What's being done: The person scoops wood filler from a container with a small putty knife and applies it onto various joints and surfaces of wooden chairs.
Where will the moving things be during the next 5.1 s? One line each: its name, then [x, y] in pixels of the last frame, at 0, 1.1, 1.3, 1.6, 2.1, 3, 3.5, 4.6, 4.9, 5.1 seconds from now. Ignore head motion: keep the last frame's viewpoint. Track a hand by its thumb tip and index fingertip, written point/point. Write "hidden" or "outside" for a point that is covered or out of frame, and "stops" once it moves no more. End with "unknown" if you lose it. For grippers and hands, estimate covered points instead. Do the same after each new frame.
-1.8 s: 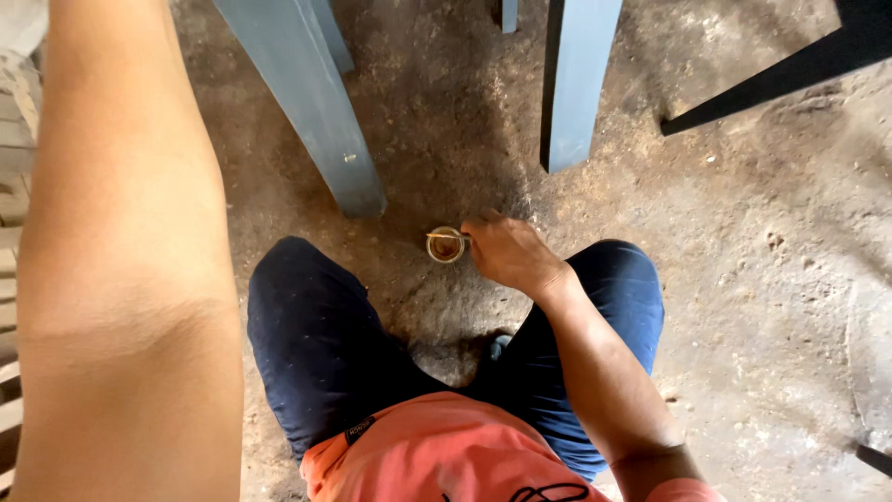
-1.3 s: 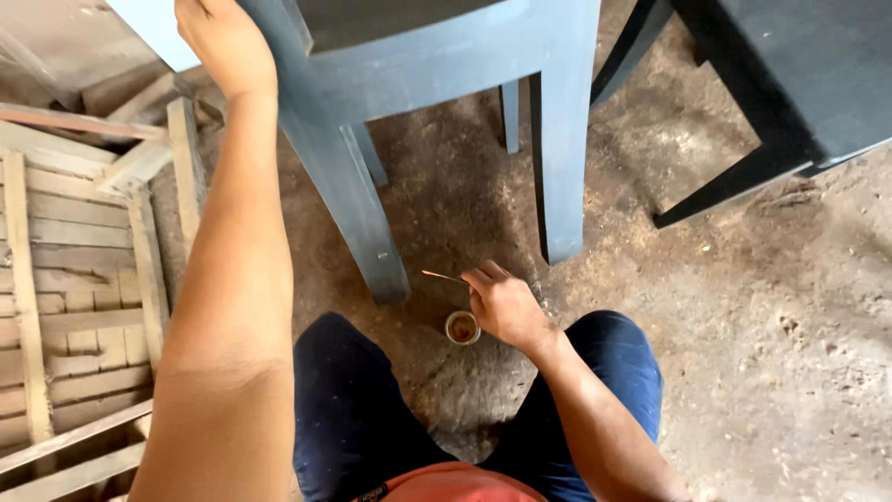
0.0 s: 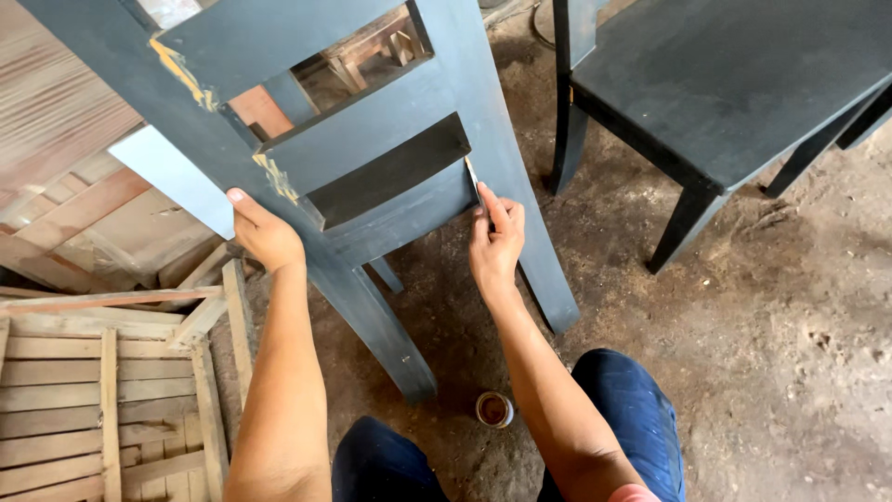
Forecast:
small putty knife: [475, 181] [472, 181] [474, 183] [473, 178] [474, 179] [465, 194] [478, 196] [464, 197] [468, 200] [482, 196]

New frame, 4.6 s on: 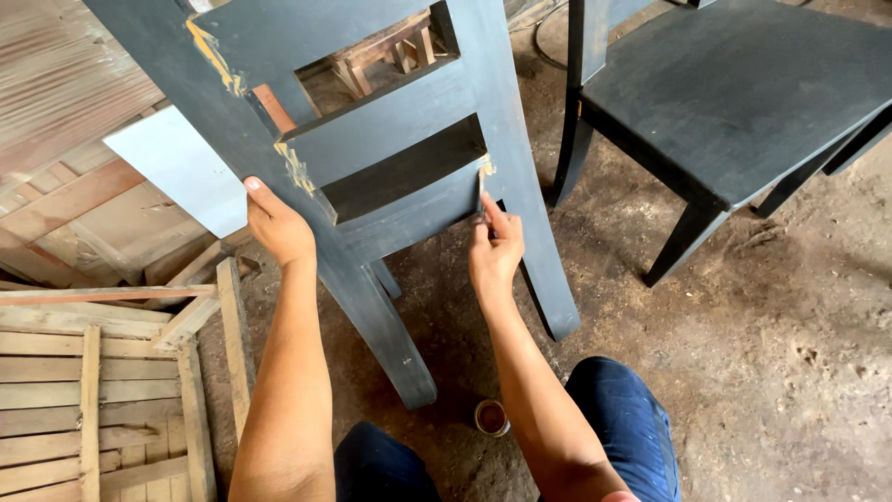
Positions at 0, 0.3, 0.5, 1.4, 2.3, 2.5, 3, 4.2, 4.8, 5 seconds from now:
small putty knife: [482, 195] [485, 199] [500, 195] [479, 190] [459, 312] [467, 316] [472, 319] [485, 311] [388, 264] [356, 255]
left hand: [251, 181]/[265, 174] [249, 180]/[265, 171] [249, 180]/[265, 172] [250, 179]/[266, 172] [252, 176]/[271, 181] [252, 176]/[270, 178] [259, 174]/[279, 185] [253, 182]/[270, 183] [263, 185]/[278, 188] [265, 183]/[278, 190]
right hand: [488, 219]/[490, 196] [496, 226]/[494, 200] [500, 223]/[504, 198] [481, 224]/[483, 194] [474, 330]/[466, 312] [478, 330]/[472, 312] [481, 333]/[475, 316] [497, 326]/[489, 309] [419, 279]/[396, 260] [387, 268]/[360, 251]

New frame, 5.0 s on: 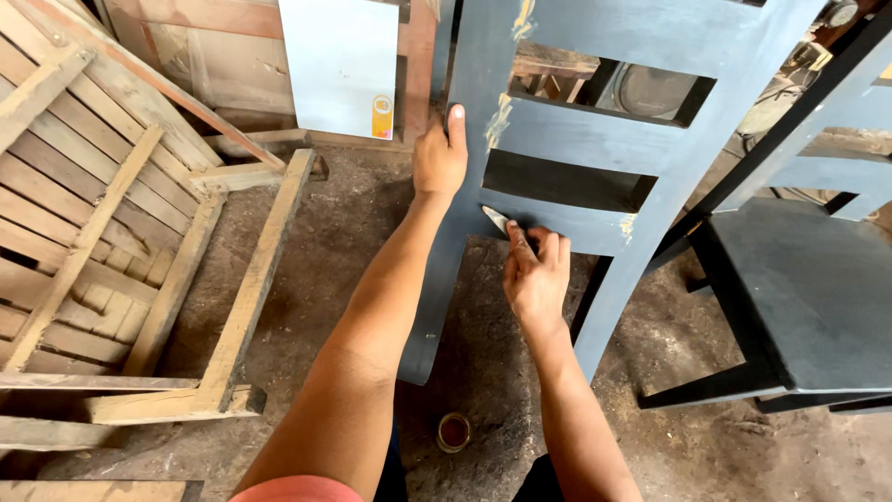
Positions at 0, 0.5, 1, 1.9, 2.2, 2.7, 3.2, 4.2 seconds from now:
small putty knife: [503, 223] [491, 210] [487, 218] [577, 248] [753, 249] [745, 306] [712, 333] [654, 293]
dark gray slat-back wooden chair: [585, 142] [578, 146] [575, 146] [575, 156] [581, 181] [586, 241] [557, 246] [559, 217]
left hand: [458, 110]/[452, 121] [456, 110]/[447, 117] [458, 111]/[450, 120] [453, 127]/[449, 135] [453, 153]/[450, 155] [415, 267]/[421, 243] [468, 288]/[449, 256] [568, 267]/[518, 216]
right hand: [520, 250]/[512, 222] [511, 238]/[495, 208] [505, 244]/[493, 219] [590, 267]/[582, 263] [766, 249]/[743, 244] [733, 315]/[709, 304] [704, 344]/[677, 336] [639, 329]/[659, 304]

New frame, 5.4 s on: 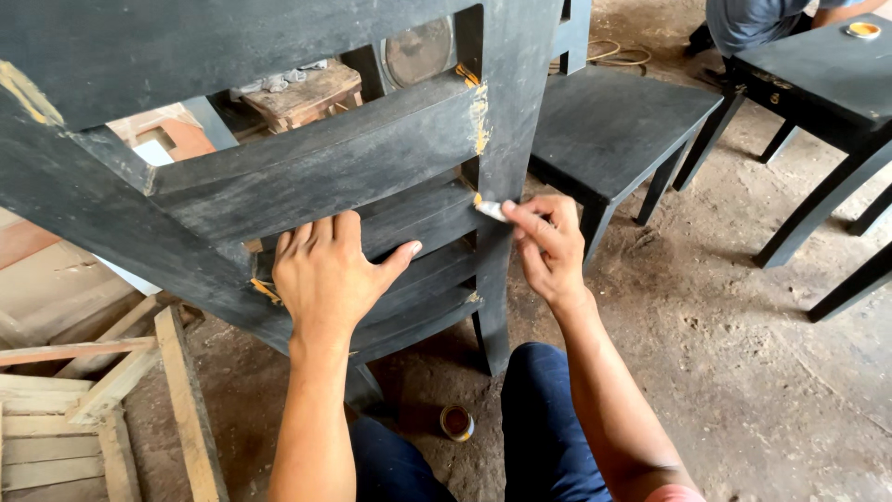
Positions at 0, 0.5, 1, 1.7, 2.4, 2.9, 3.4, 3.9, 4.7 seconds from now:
small putty knife: [499, 212] [477, 364] [445, 405] [487, 276] [474, 228] [465, 231] [472, 219] [467, 228] hidden
dark gray slat-back wooden chair: [390, 223] [382, 228] [374, 252] [379, 221] [382, 222] [375, 223] [373, 221] [363, 225] [350, 236]
left hand: [414, 246]/[352, 238] [413, 240]/[348, 228] [405, 235]/[346, 221] [408, 243]/[344, 232] [409, 245]/[350, 238] [410, 246]/[347, 243] [408, 247]/[347, 240] [405, 245]/[339, 241] [383, 249]/[323, 236]
right hand: [520, 226]/[506, 205] [483, 357]/[473, 349] [453, 402]/[459, 400] [488, 302]/[487, 282] [472, 255]/[478, 229] [467, 256]/[474, 231] [476, 250]/[477, 222] [490, 256]/[478, 231] [473, 234]/[451, 193]

